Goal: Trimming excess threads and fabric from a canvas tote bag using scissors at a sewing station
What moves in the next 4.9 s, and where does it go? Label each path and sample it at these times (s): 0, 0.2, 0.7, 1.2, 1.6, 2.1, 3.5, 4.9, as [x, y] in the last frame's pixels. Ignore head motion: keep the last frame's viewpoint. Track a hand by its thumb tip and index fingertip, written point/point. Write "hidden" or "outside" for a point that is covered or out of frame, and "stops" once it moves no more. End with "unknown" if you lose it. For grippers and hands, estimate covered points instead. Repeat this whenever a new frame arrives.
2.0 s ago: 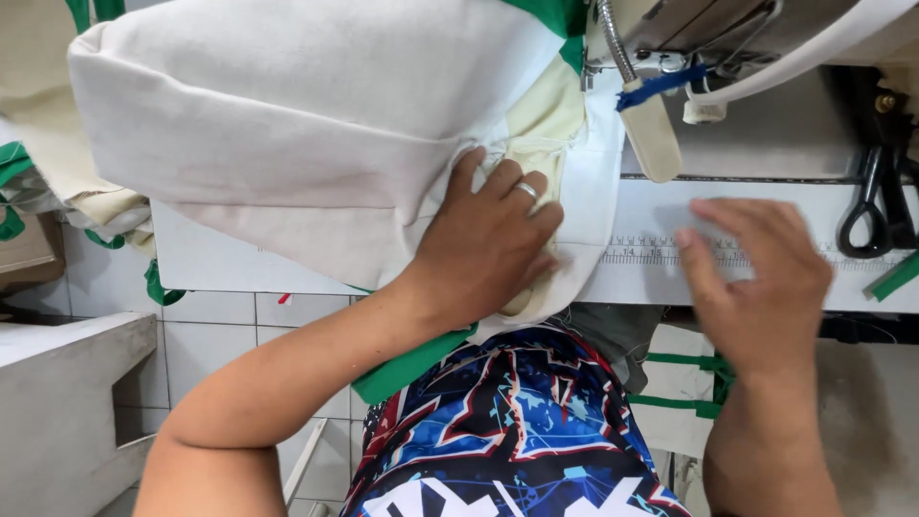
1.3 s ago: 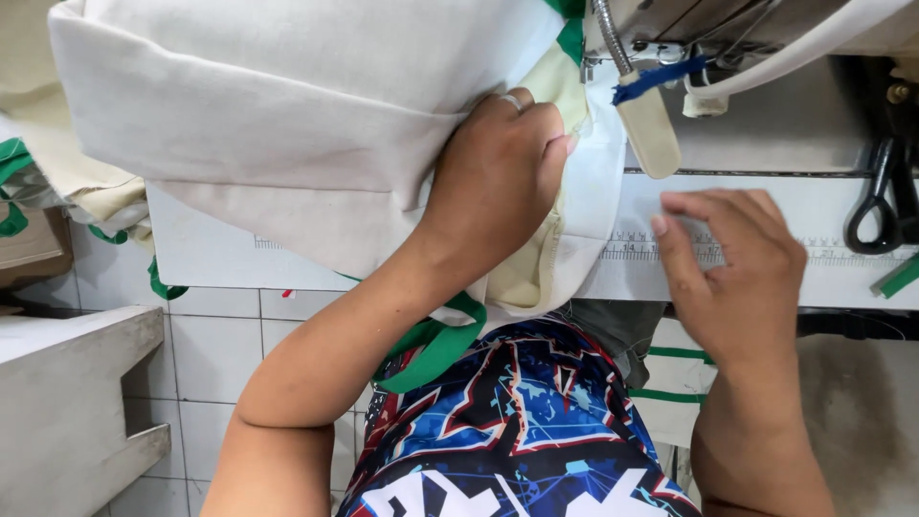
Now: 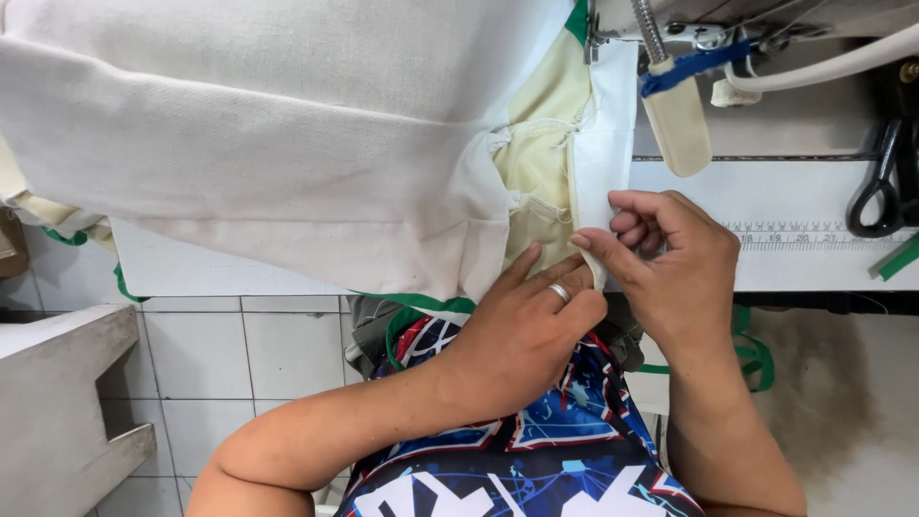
white canvas tote bag with green handles: [352, 129] [349, 130] [330, 145] [330, 153] [342, 149] [343, 123] [336, 172] [340, 173]
left hand: [564, 317]/[579, 318] [568, 326]/[586, 327] [493, 182]/[521, 130] [531, 266]/[532, 121] [596, 128]/[602, 169] [598, 136]/[565, 166] [575, 236]/[580, 152] [565, 254]/[571, 145]
right hand: [579, 230]/[611, 198] [580, 223]/[599, 206] [611, 218]/[615, 192] [588, 240]/[619, 188] [612, 231]/[631, 198] [595, 248]/[618, 213] [607, 158]/[606, 131] [585, 170]/[588, 123]

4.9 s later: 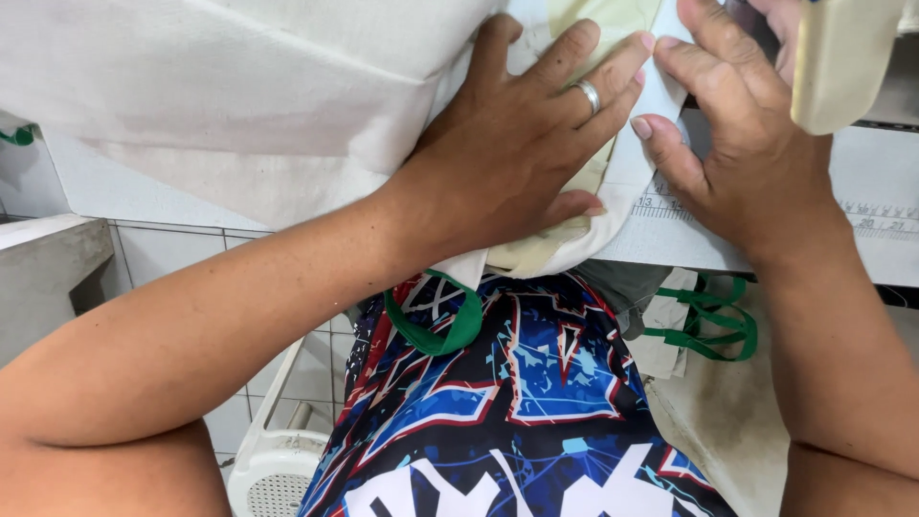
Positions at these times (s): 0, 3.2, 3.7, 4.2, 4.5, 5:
white canvas tote bag with green handles: [330, 79] hidden [406, 118] [363, 133] [398, 132] [405, 160]

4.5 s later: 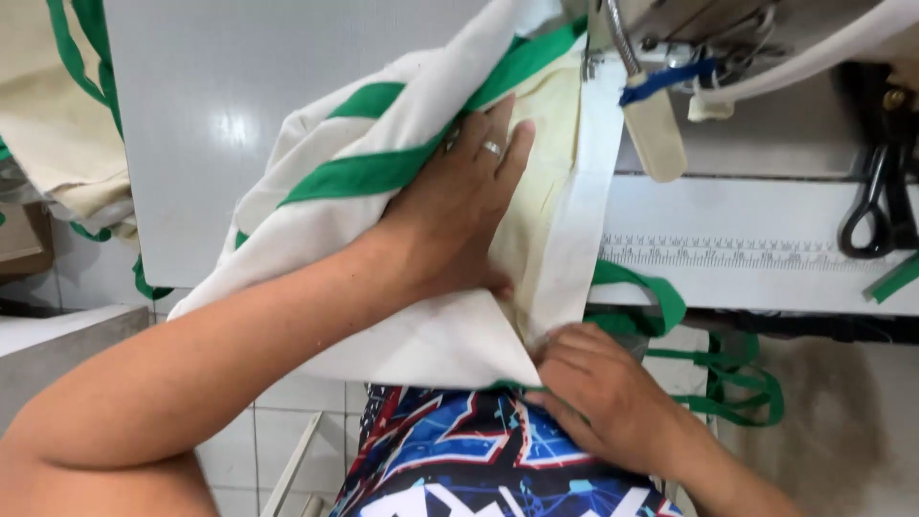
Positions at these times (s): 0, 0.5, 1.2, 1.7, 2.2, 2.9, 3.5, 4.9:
white canvas tote bag with green handles: [402, 194] [408, 214] [422, 213] [416, 211] [407, 208] [411, 205] [403, 210] [390, 210]
left hand: [509, 288]/[526, 124] [562, 273]/[526, 287] [551, 275]/[540, 252] [557, 279]/[546, 260] [549, 220]/[563, 194] [571, 193]/[577, 164] [570, 214]/[582, 175] [595, 192]/[581, 121]
right hand: [524, 390]/[550, 391] [526, 407]/[517, 399] [596, 260]/[605, 253] [565, 262]/[586, 238] [566, 257]/[582, 229] [563, 270]/[569, 271] [558, 272]/[557, 255] [583, 177]/[589, 115]

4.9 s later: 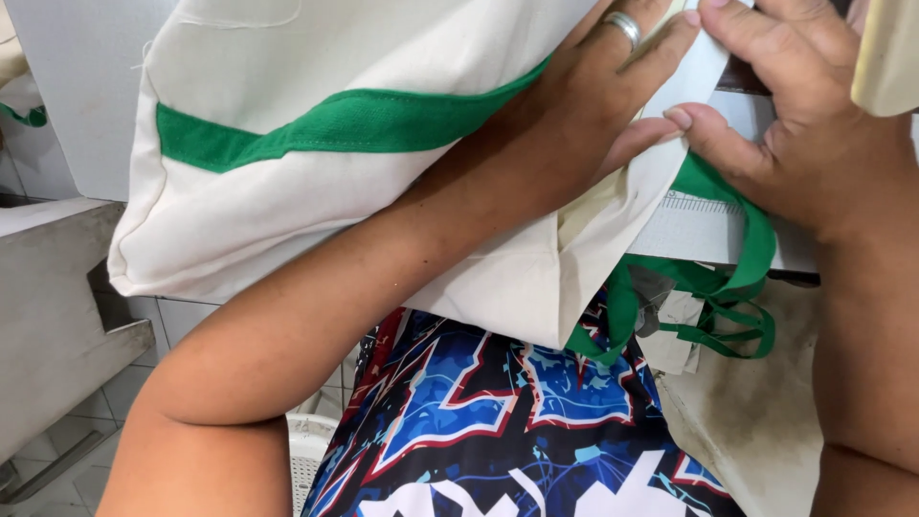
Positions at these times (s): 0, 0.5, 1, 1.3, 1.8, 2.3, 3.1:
white canvas tote bag with green handles: [402, 129] [410, 106] [423, 106] [417, 110] [405, 105] [412, 105] [435, 103]
left hand: [679, 125]/[697, 15] [675, 124]/[703, 5] [644, 227]/[591, 210] [629, 234]/[595, 229] [598, 215]/[593, 235] [613, 229]/[588, 235] [598, 247]/[678, 142]
right hand: [675, 104]/[709, 6] [699, 76]/outside unknown

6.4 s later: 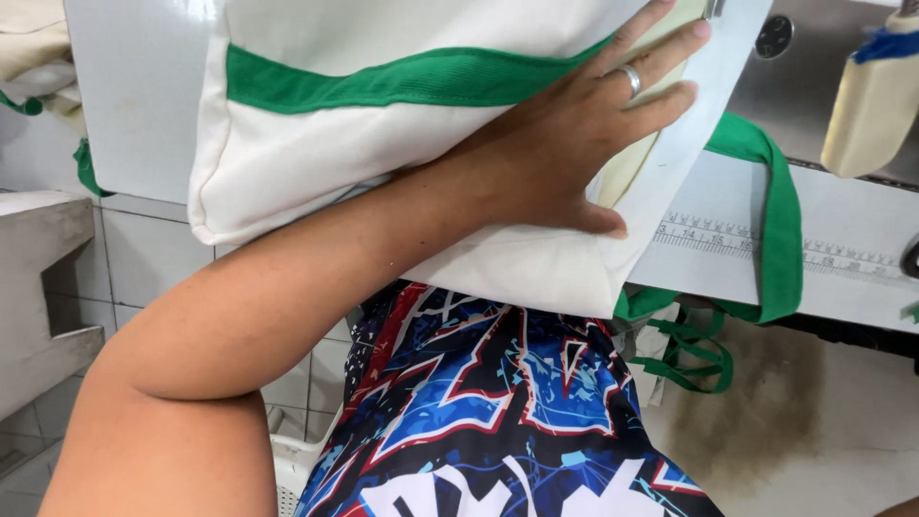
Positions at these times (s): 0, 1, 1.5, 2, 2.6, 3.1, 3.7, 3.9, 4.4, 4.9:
white canvas tote bag with green handles: [445, 101] [355, 40] outside outside outside outside outside outside outside outside
black tailor scissors: [912, 260] [912, 260] [912, 260] outside [674, 189] [668, 155] [658, 225] [659, 196] [721, 238] [898, 237]
left hand: [613, 235]/[681, 108] [498, 109]/outside [444, 174]/[493, 46] [522, 74]/outside [523, 80]/outside [523, 87]/outside [464, 60]/[482, 54] [471, 68]/[490, 61] [396, 144]/[335, 57] outside

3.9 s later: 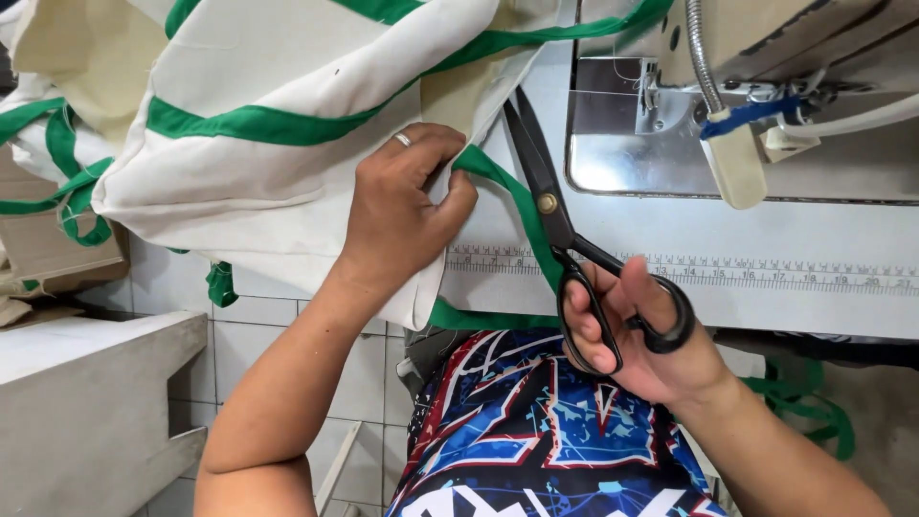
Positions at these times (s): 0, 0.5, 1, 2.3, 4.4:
white canvas tote bag with green handles: [323, 129] [306, 137] [251, 104] [269, 127] [378, 151]
black tailor scissors: [556, 223] [677, 257] [776, 228] outside hidden
left hand: [460, 170]/[471, 164] [422, 226]/[378, 178] [134, 184]/[149, 172] outside unknown
right hand: [648, 257]/[571, 306] [701, 331]/[703, 333] [770, 253]/[814, 209] outside [500, 60]/[511, 29]

